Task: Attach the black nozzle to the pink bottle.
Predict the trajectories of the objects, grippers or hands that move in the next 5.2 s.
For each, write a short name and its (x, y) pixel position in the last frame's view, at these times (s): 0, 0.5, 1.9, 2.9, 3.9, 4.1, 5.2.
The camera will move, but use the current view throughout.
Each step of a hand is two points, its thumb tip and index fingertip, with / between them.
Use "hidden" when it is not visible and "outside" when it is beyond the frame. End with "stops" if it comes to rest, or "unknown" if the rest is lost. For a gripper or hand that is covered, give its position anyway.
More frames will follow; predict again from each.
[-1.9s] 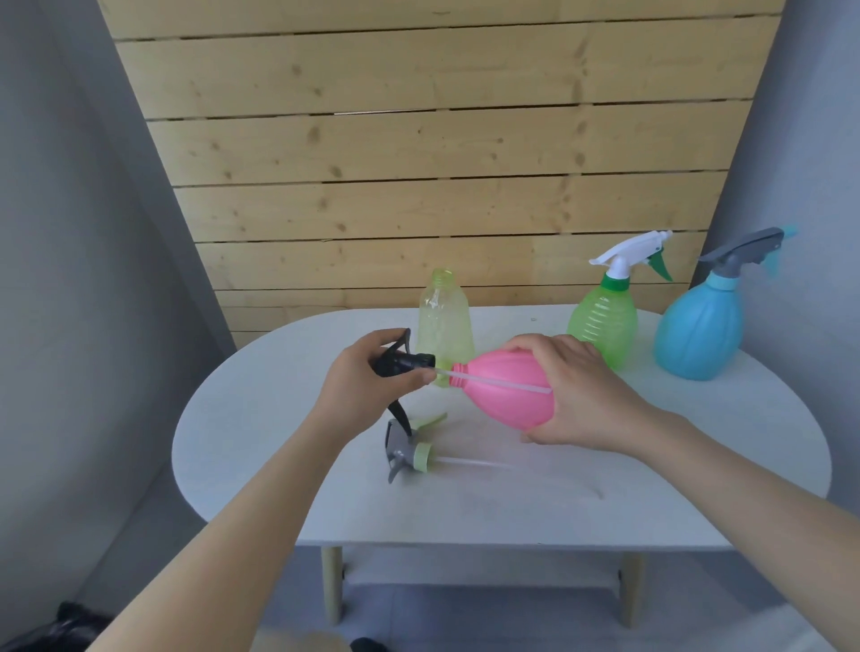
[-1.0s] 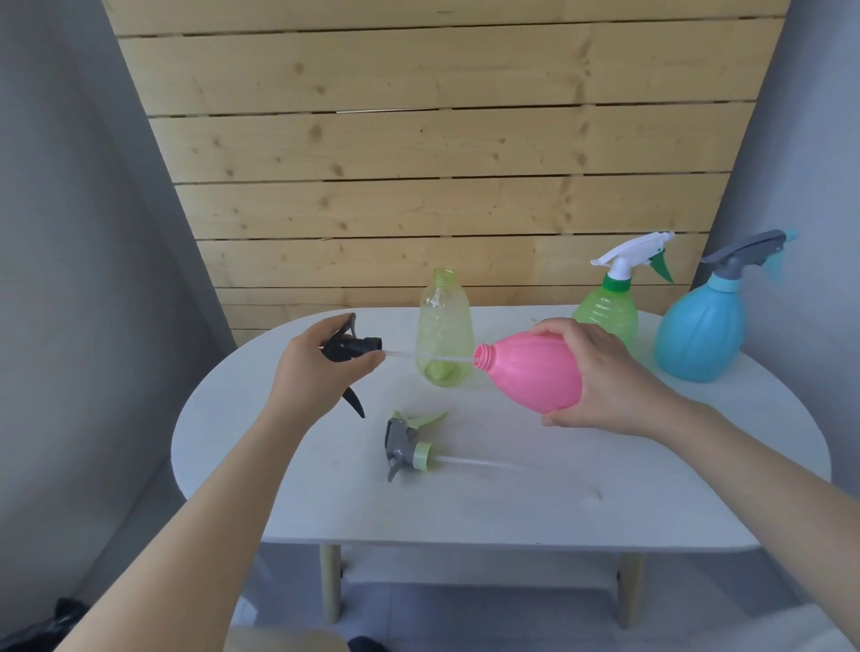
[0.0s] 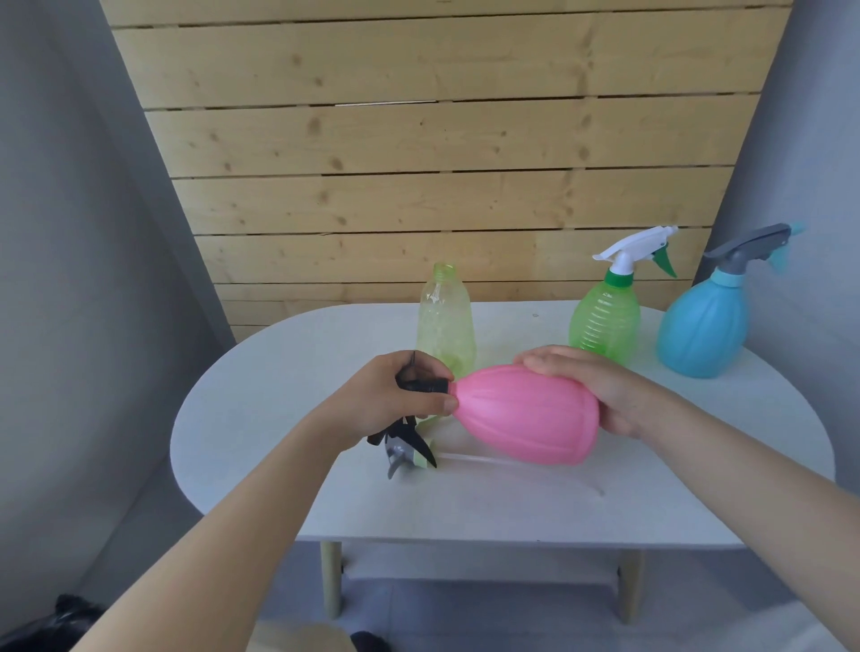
pink bottle: (527, 414) (501, 362) (495, 361) (494, 370) (510, 372) (531, 368) (540, 356)
black spray nozzle: (410, 403) (400, 386) (397, 396) (390, 398) (405, 394) (435, 361) (566, 281)
left hand: (453, 406)/(448, 383) (435, 379)/(430, 365) (435, 398)/(425, 372) (430, 395)/(423, 368) (447, 357)/(441, 358) (442, 331)/(458, 325) (562, 262)/(539, 285)
right hand: (521, 377)/(511, 367) (532, 337)/(510, 338) (534, 341)/(512, 338) (531, 378)/(515, 343) (539, 334)/(520, 362) (566, 330)/(545, 361) (581, 290)/(564, 281)

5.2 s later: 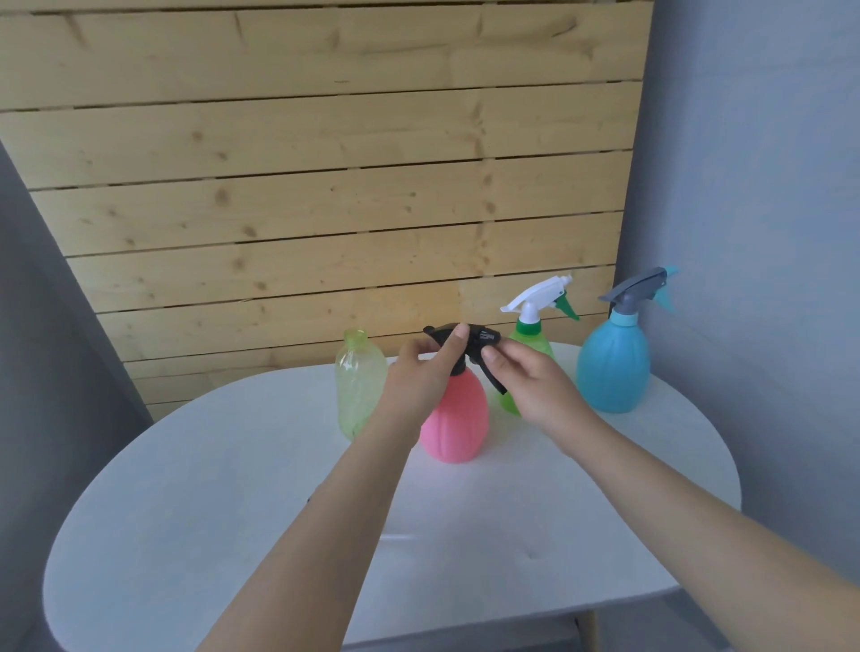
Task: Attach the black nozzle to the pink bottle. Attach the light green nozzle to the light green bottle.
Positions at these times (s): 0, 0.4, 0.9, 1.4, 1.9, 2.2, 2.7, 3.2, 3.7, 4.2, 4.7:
pink bottle: (456, 417) (455, 414) (442, 389) (437, 380) (435, 380) (416, 387) stops
black spray nozzle: (466, 343) (461, 337) (445, 313) (438, 307) (438, 308) (418, 314) stops
translucent light green bottle: (361, 384) (361, 384) (361, 384) (361, 384) (361, 384) (361, 384) (361, 384) (300, 406) (253, 431) (287, 444) (280, 450)
gray and light green spray nozzle: (320, 521) (320, 521) (320, 521) (320, 521) (320, 521) (320, 521) (320, 521) (322, 525) (328, 476) (421, 284) (455, 248)
left hand: (462, 323)/(447, 345) (462, 406)/(435, 359) (459, 385)/(414, 357) (453, 376)/(409, 350) (445, 376)/(398, 350) (422, 383)/(402, 369) (380, 388)/(312, 356) (331, 399)/(276, 358) (294, 441)/(244, 380) (309, 461)/(294, 388) (309, 465)/(310, 394)
right hand: (484, 349)/(466, 342) (480, 374)/(475, 379) (483, 365)/(462, 375) (473, 364)/(456, 363) (471, 371)/(451, 372) (468, 399)/(464, 400) (402, 452)/(404, 446) (335, 525)/(343, 498) (331, 501)/(356, 497) (419, 297)/(413, 299) (450, 263)/(440, 261)

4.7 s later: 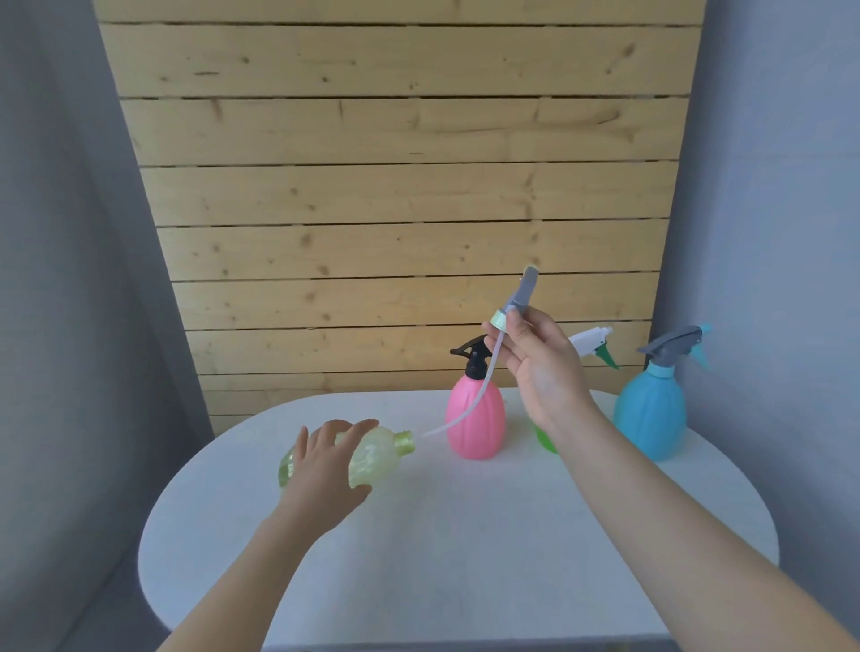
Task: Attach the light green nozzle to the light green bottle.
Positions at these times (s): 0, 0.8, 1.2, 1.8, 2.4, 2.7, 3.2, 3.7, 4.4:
translucent light green bottle: (349, 460) (409, 455) (421, 462) (422, 465) stops
gray and light green spray nozzle: (517, 298) (450, 350) (432, 358) (415, 368) (409, 371) (412, 376) (418, 376) (422, 378) (424, 395)
left hand: (368, 478)/(374, 414) (433, 466)/(410, 401) (447, 463)/(416, 408) (450, 470)/(398, 398) (446, 470)/(391, 395) (451, 471)/(396, 396) (453, 468)/(403, 397) (449, 471)/(402, 395) (447, 475)/(418, 417)
right hand: (511, 310)/(503, 307) (441, 369)/(435, 361) (430, 381)/(422, 368) (394, 400)/(421, 387) (412, 395)/(401, 380) (412, 400)/(408, 390) (416, 396)/(413, 401) (416, 372)/(416, 349) (453, 393)/(407, 376)

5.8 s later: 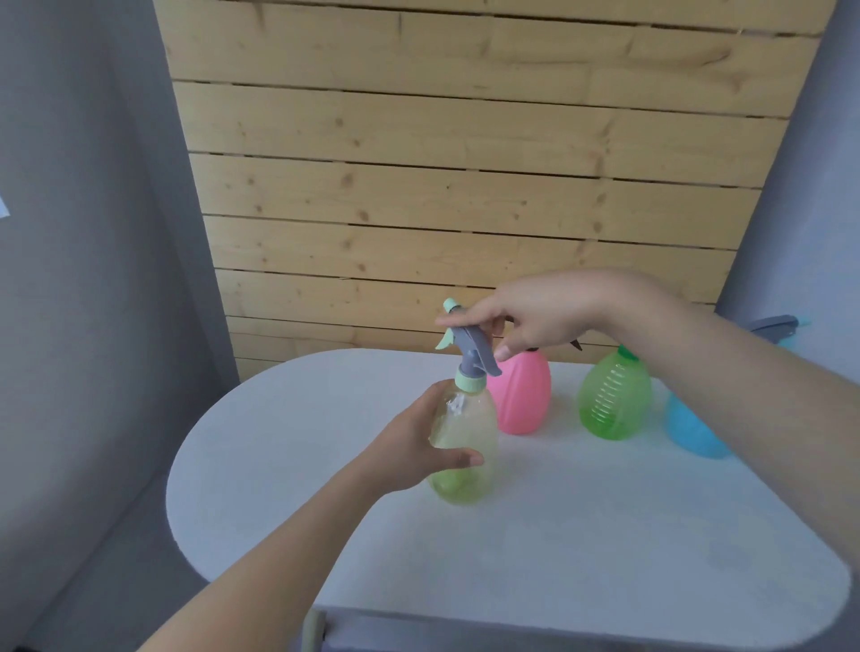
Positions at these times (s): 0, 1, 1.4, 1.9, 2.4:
translucent light green bottle: (464, 442) (466, 443) (467, 444) (472, 440) (466, 424)
gray and light green spray nozzle: (469, 343) (486, 364) (483, 353) (492, 349) (491, 342)
left hand: (482, 454)/(469, 384) (487, 455)/(467, 385) (495, 452)/(463, 384) (505, 452)/(469, 383) (501, 435)/(451, 372)
right hand: (490, 349)/(432, 326) (447, 336)/(472, 340) (469, 374)/(495, 376) (477, 385)/(512, 365) (472, 372)/(487, 342)

